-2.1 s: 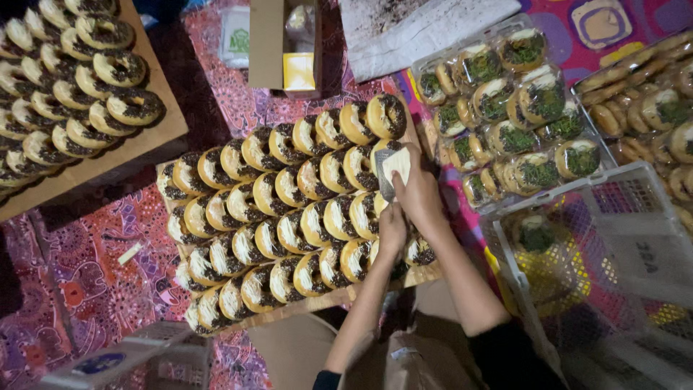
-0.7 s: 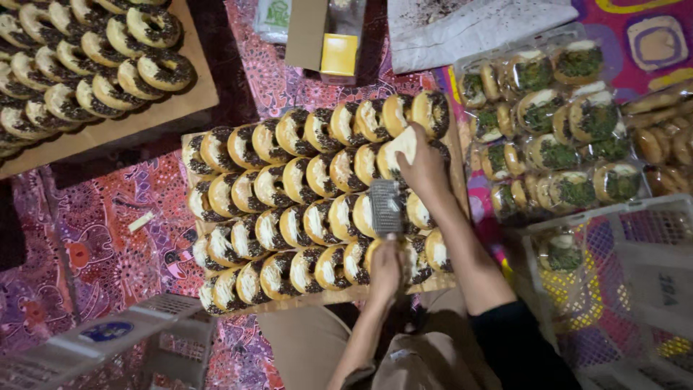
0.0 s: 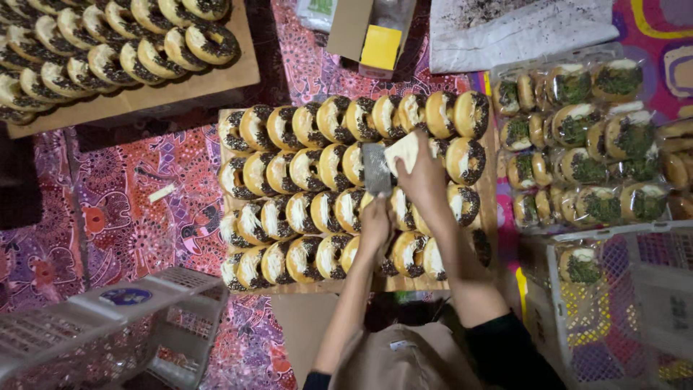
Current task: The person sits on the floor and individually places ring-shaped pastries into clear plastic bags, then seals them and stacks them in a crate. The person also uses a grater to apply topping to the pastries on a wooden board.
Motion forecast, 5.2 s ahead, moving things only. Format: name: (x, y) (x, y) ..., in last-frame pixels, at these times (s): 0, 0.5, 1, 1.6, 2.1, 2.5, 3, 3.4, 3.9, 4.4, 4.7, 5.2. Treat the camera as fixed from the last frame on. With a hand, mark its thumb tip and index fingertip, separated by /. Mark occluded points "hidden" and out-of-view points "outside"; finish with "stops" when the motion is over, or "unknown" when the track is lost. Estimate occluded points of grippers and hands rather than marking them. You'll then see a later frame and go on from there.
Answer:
metal hand grater: (376, 169) (359, 166) (345, 165) (325, 182) (310, 190) (283, 172) (256, 175) (209, 243) (256, 170) (489, 105) (489, 112) (473, 109)
block of cheese: (403, 153) (378, 150) (360, 151) (325, 145) (301, 144) (283, 144) (256, 151) (294, 139) (515, 181) (532, 112) (509, 87) (480, 88)
left hand: (383, 192)/(391, 213) (367, 189)/(375, 205) (356, 192)/(364, 204) (334, 202)/(345, 219) (320, 208)/(329, 230) (299, 197)/(308, 208) (276, 192)/(279, 200) (228, 279)/(240, 289) (260, 200)/(261, 201) (488, 131)/(494, 153) (493, 139)/(501, 160) (477, 134)/(486, 156)
right hand: (397, 157)/(417, 124) (376, 159)/(393, 128) (357, 157)/(374, 127) (322, 149)/(332, 117) (297, 146)/(304, 114) (281, 148)/(287, 117) (253, 158)/(260, 130) (289, 147)/(297, 117) (509, 180)/(527, 157) (529, 124)/(560, 93) (505, 98)/(528, 66) (479, 95)/(502, 64)

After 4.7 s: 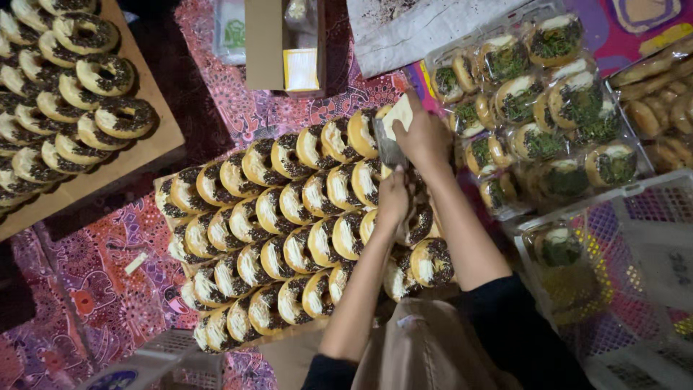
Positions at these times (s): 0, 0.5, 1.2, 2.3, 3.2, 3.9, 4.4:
metal hand grater: (388, 142) (362, 149) (332, 191) (258, 177) (216, 195) (207, 217) (195, 231)
block of cheese: (398, 116) (370, 123) (342, 129) (278, 155) (236, 171) (200, 162) (193, 158)
left hand: (399, 167)/(411, 186) (373, 171)/(385, 193) (340, 216)/(349, 235) (274, 198)/(285, 215) (234, 214)/(247, 227) (221, 238)/(232, 251) (203, 251)/(219, 250)
right hand: (397, 127)/(411, 92) (369, 131)/(384, 97) (342, 139)/(354, 108) (279, 161)/(281, 130) (240, 180)/(242, 151) (196, 168)/(200, 141) (193, 167)/(199, 152)

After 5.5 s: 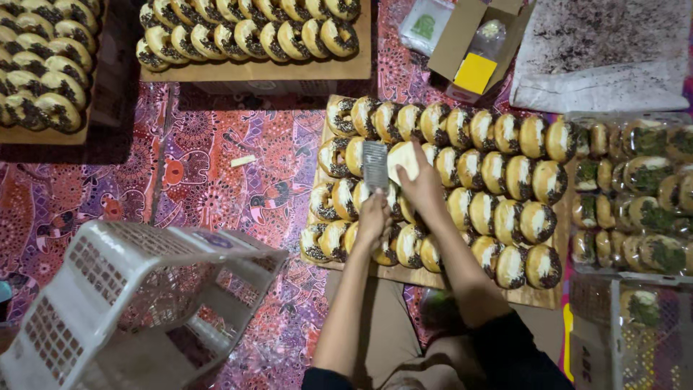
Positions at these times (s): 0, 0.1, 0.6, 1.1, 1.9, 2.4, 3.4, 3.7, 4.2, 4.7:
metal hand grater: (375, 166) (378, 165) (357, 190) (360, 173) (338, 132) (255, 303) outside hidden hidden hidden
block of cheese: (403, 161) (393, 158) (398, 146) (375, 149) (418, 172) (452, 190) (548, 358) outside stops
left hand: (378, 189)/(386, 205) (384, 187)/(389, 203) (363, 212)/(371, 230) (367, 192)/(374, 205) (343, 150)/(347, 162) (252, 342)/(261, 364) outside (445, 384)/(437, 372) (456, 328)/(444, 314) (303, 264)/(312, 247)
right hand: (399, 170)/(417, 140) (388, 161)/(404, 133) (390, 141)/(403, 120) (366, 145)/(376, 125) (342, 102)/(352, 81) (450, 204)/(445, 201) outside outside outside (540, 288)/(546, 282)

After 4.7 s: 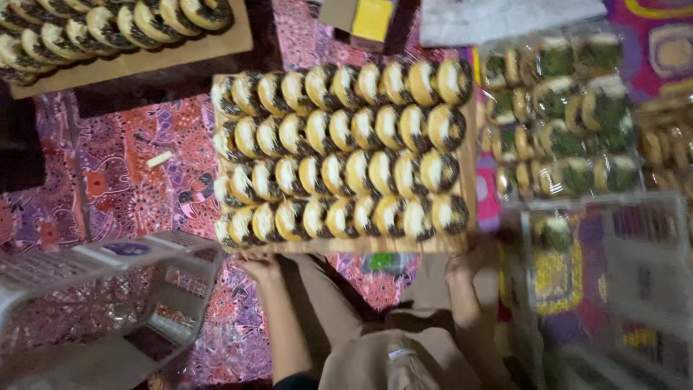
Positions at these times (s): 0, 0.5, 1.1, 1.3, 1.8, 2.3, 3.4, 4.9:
stack of clear plastic bags with green print: (383, 262) (383, 262) (383, 262) (372, 238) (386, 248) (394, 241) (397, 269) (397, 269)
ring donut with chocolate sprinkles and cheese: (449, 213) (449, 213) (449, 213) (449, 213) (449, 213) (449, 213) (449, 213) (471, 201)
clear plastic bag with green print: hidden hidden hidden hidden hidden hidden (417, 261) (343, 258)
left hand: (232, 259)/(244, 240) (251, 252)/(253, 246) (340, 225)/(329, 216) (363, 232)/(340, 222) (380, 252)/(357, 235) (381, 252)/(369, 235) (437, 311)/(433, 301) (304, 267)/(331, 244)
right hand: (470, 224)/(477, 217) (459, 225)/(468, 212) (395, 245)/(397, 223) (380, 233)/(396, 217) (393, 246)/(409, 229) (409, 237)/(423, 225) (411, 272)/(411, 257) (453, 218)/(515, 204)

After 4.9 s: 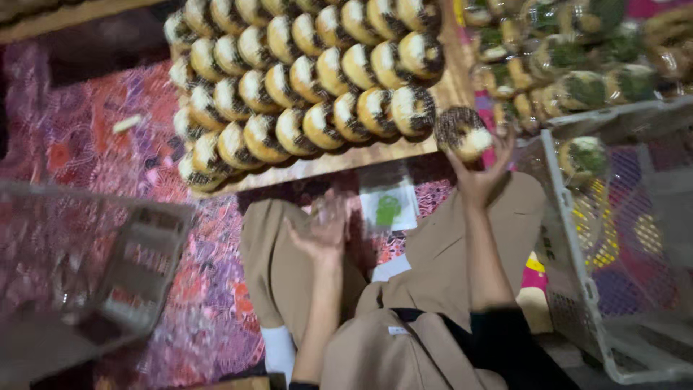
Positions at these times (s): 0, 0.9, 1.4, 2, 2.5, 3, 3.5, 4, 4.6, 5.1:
ring donut with chocolate sprinkles and cheese: (463, 133) (361, 231) (355, 234) (362, 247) (322, 280) (320, 259) (331, 192) (320, 188) stops
ring donut with chocolate sprinkles and cheese: (413, 110) (413, 110) (413, 110) (413, 110) (413, 110) (413, 110) (413, 110) (413, 110) (414, 105) (447, 104)
clear plastic bag with green print: (328, 213) (350, 225) (352, 239) (359, 251) (322, 283) (320, 261) (331, 193) (320, 191) stops
clear plastic bag with green print: hidden hidden hidden hidden hidden hidden hidden (388, 204) (325, 206) (315, 233)
left hand: (283, 219)/(315, 201) (322, 224)/(343, 196) (342, 243)/(333, 214) (353, 278)/(348, 265) (293, 259)/(291, 260) (302, 278)/(298, 283) (331, 197)/(319, 191) (392, 205)/(396, 208) (297, 194)/(310, 190) (284, 224)/(305, 212)
right hand: (445, 154)/(512, 127) (361, 253)/(405, 197) (370, 245)/(364, 222) (369, 278)/(362, 270) (383, 255)/(364, 217) (345, 266)/(347, 270) (392, 195)/(394, 190) (397, 229)/(394, 221) (401, 133)/(443, 116) (463, 127)/(489, 80)

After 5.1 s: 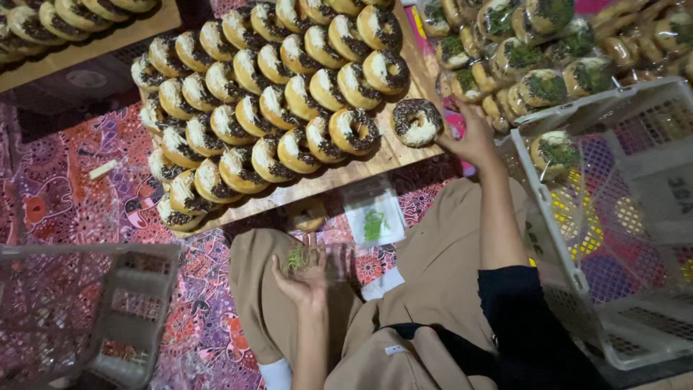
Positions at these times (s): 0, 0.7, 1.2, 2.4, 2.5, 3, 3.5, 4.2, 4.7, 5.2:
ring donut with chocolate sprinkles and cheese: (417, 122) (369, 229) (330, 245) (335, 220) (343, 214) (362, 284) (352, 265) (305, 282) (293, 263) (302, 223)
clear plastic bag with green print: (305, 261) (313, 231) (323, 239) (349, 212) (346, 217) (366, 285) (353, 263) (307, 284) (296, 269) (302, 225)
left hand: (273, 257)/(293, 241) (281, 249)/(300, 219) (292, 248)/(314, 201) (320, 229)/(323, 222) (320, 237)/(316, 223) (362, 249)/(354, 243) (353, 300)/(344, 302) (262, 246)/(265, 249) (277, 275)/(275, 282) (349, 222)/(332, 214)
right hand: (436, 141)/(454, 95) (378, 243)/(394, 210) (345, 264)/(340, 217) (345, 214)/(353, 197) (353, 217)/(364, 201) (382, 259)/(378, 247) (366, 294)/(360, 277) (325, 253)/(323, 235) (353, 240)/(351, 240) (372, 226)/(374, 223)

